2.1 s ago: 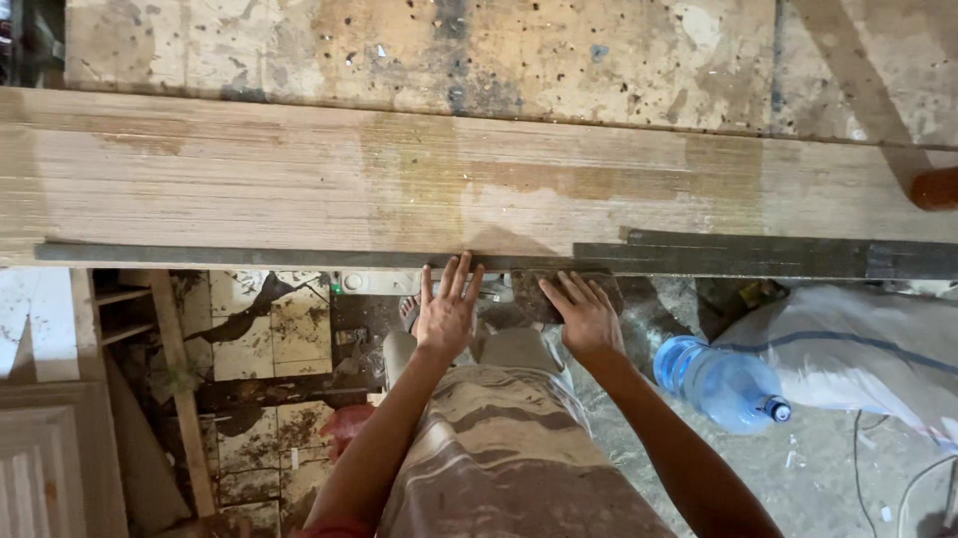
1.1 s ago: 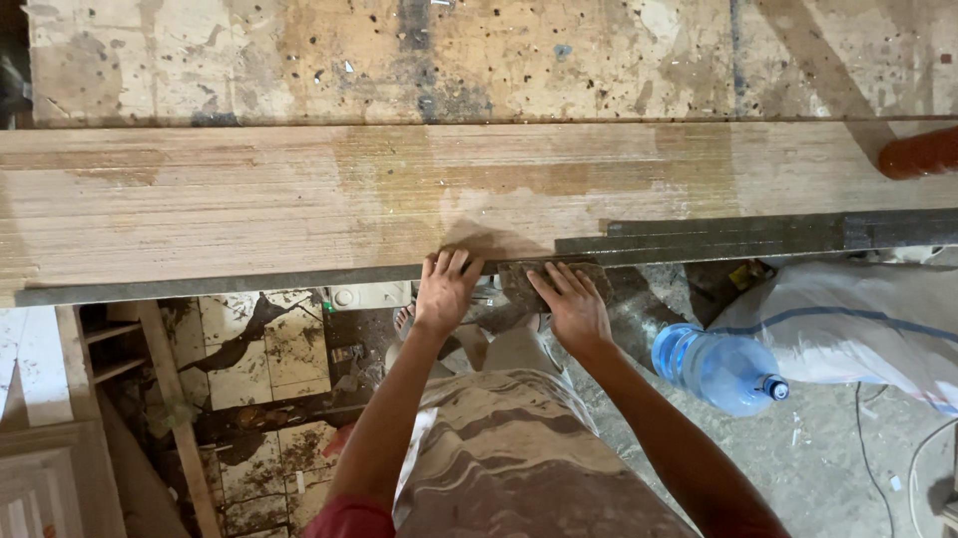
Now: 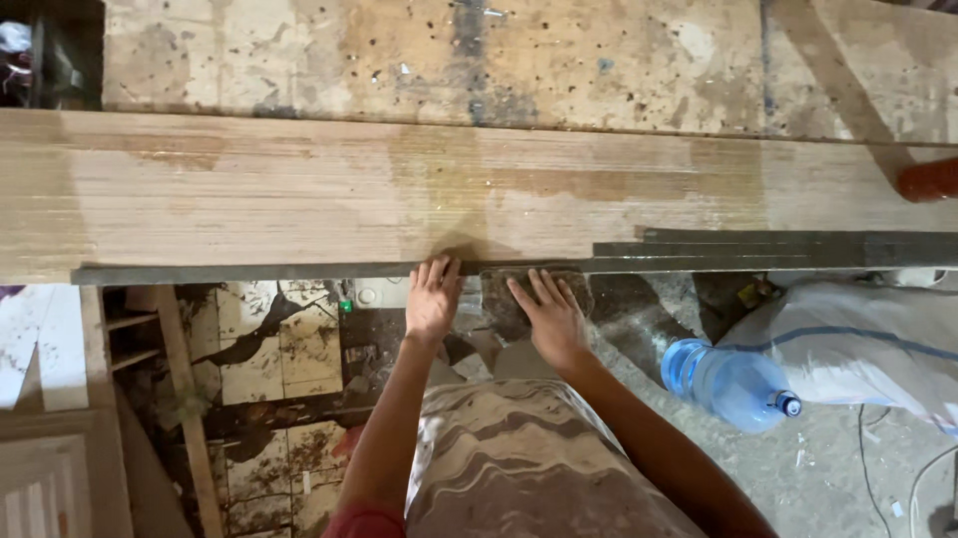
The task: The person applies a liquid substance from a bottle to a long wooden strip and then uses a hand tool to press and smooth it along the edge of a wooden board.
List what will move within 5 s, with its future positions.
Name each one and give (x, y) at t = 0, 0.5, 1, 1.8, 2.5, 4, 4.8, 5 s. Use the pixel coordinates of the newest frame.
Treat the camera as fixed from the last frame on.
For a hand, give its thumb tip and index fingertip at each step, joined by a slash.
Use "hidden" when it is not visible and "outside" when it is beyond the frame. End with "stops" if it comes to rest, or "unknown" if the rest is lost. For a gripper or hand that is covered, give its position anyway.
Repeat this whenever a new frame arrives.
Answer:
dark flat smoothing pad with yellow edge: (536, 296) (529, 297) (467, 301) (433, 318) (406, 302) (280, 292) (274, 303) (236, 311)
left hand: (461, 277)/(458, 261) (460, 278)/(456, 263) (387, 297)/(388, 270) (370, 297)/(370, 269) (328, 300)/(325, 270) (200, 302)/(201, 272) (191, 312)/(194, 273) (176, 311)/(168, 268)
right hand: (541, 316)/(509, 280) (529, 317)/(502, 278) (479, 324)/(443, 282) (441, 341)/(404, 300) (413, 325)/(378, 288) (293, 323)/(251, 277) (286, 328)/(247, 289) (252, 344)/(207, 296)

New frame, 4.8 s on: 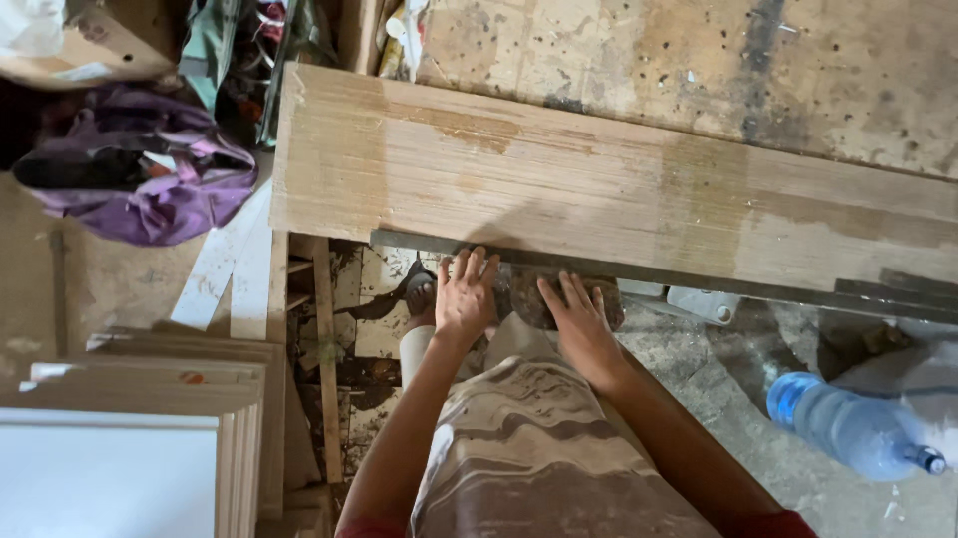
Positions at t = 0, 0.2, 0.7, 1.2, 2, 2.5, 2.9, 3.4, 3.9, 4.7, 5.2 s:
dark flat smoothing pad with yellow edge: (563, 300) (536, 304) (506, 288) (499, 312) (453, 289) (409, 277) (402, 273) (402, 280) (453, 283) (510, 315) (860, 378)
left hand: (487, 296)/(496, 261) (463, 291)/(467, 251) (432, 291)/(427, 246) (392, 285)/(388, 243) (376, 285)/(382, 246) (371, 285)/(370, 268) (375, 294)/(371, 268) (348, 258)/(364, 239) (365, 257)/(377, 229) (374, 257)/(384, 223) unknown
right hand: (568, 326)/(540, 283) (543, 337)/(513, 285) (513, 314)/(479, 263) (506, 325)/(467, 280) (458, 313)/(428, 268) (417, 301)/(388, 252) (403, 298)/(377, 251) (396, 305)/(370, 258) (450, 314)/(425, 259) (506, 343)/(496, 308) (830, 414)/(837, 398)

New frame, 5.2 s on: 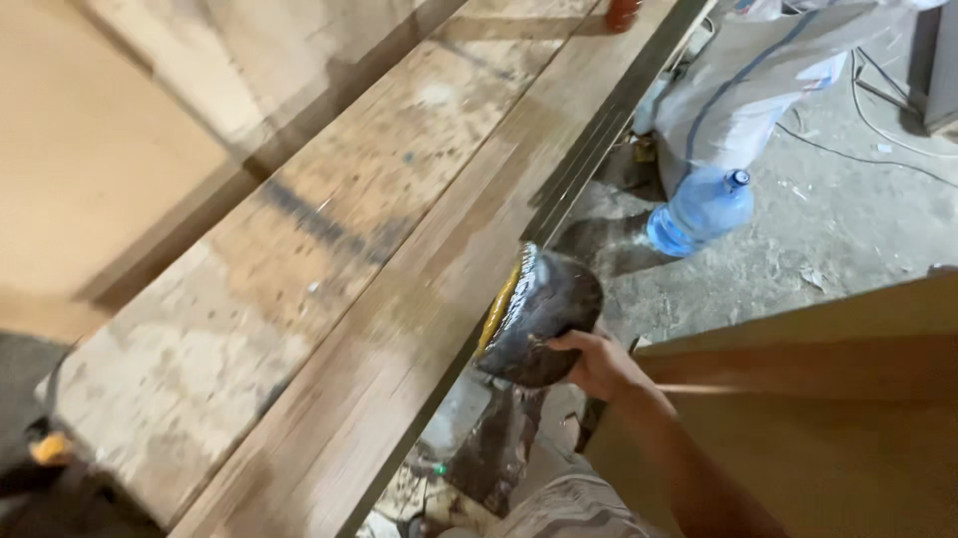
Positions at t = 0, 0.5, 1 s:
dark flat smoothing pad with yellow edge: (539, 317) (727, 229) (798, 247)
right hand: (555, 354)/(550, 336) (735, 240)/(730, 224) (802, 261)/(802, 257)

